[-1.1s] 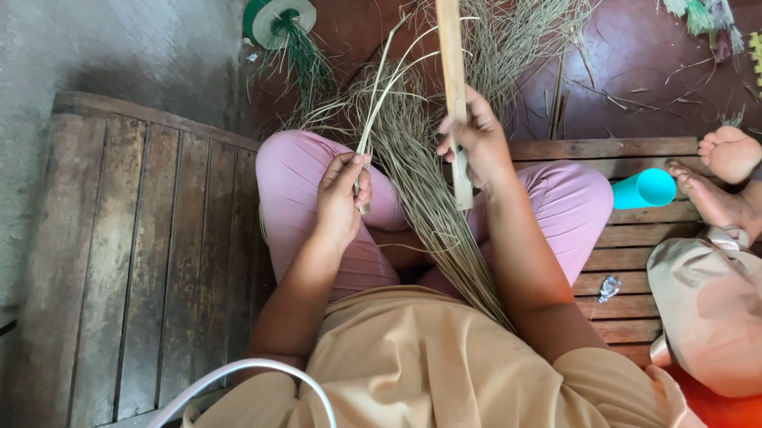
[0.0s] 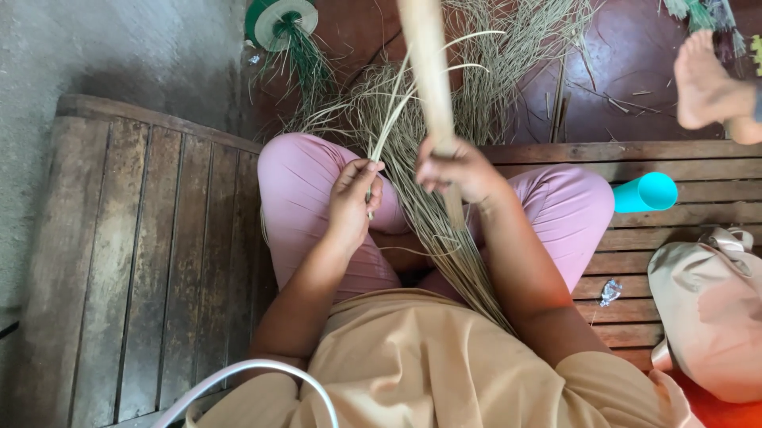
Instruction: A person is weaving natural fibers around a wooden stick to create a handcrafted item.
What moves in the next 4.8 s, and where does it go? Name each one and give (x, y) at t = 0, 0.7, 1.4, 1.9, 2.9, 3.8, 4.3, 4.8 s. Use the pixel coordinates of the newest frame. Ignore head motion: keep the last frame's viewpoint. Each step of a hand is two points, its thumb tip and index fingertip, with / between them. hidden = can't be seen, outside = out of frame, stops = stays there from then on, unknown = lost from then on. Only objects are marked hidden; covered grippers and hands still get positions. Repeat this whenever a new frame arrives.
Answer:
flat wooden stick: (436, 101) (368, 128) (479, 63) (516, 80) (439, 98) (377, 119) (462, 63) (419, 99)
few pale fiber strands: (391, 119) (458, 153) (436, 165) (426, 138) (404, 180) (471, 155) (415, 148) (387, 156)
left hand: (374, 164)/(380, 165) (399, 189)/(399, 186) (403, 209)/(403, 214) (369, 183)/(371, 180) (396, 196)/(394, 192) (397, 192)/(398, 191) (378, 188)/(381, 183) (365, 181)/(364, 181)
right hand: (422, 164)/(418, 160) (393, 163)/(399, 157) (475, 81)/(483, 92) (509, 76)/(498, 81) (427, 142)/(406, 145) (392, 160)/(406, 153) (456, 102)/(469, 108) (418, 132)/(421, 135)

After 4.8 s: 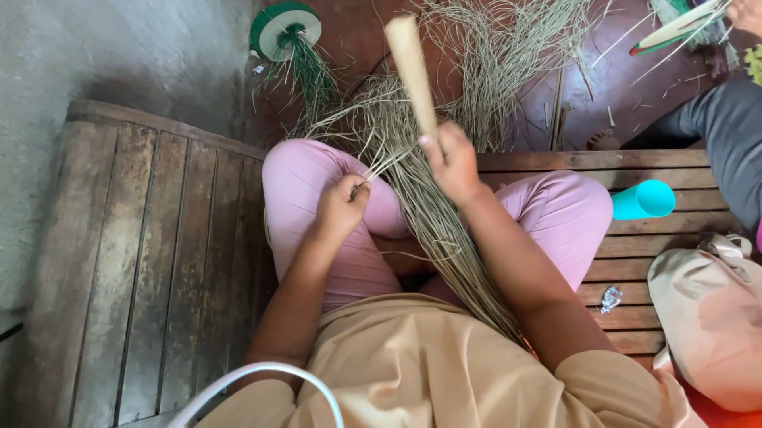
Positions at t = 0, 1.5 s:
flat wooden stick: (423, 107) (367, 135)
few pale fiber strands: (391, 162) (459, 164)
left hand: (368, 186)/(368, 186) (400, 195)/(400, 194)
right hand: (421, 138)/(424, 141) (389, 164)/(404, 164)

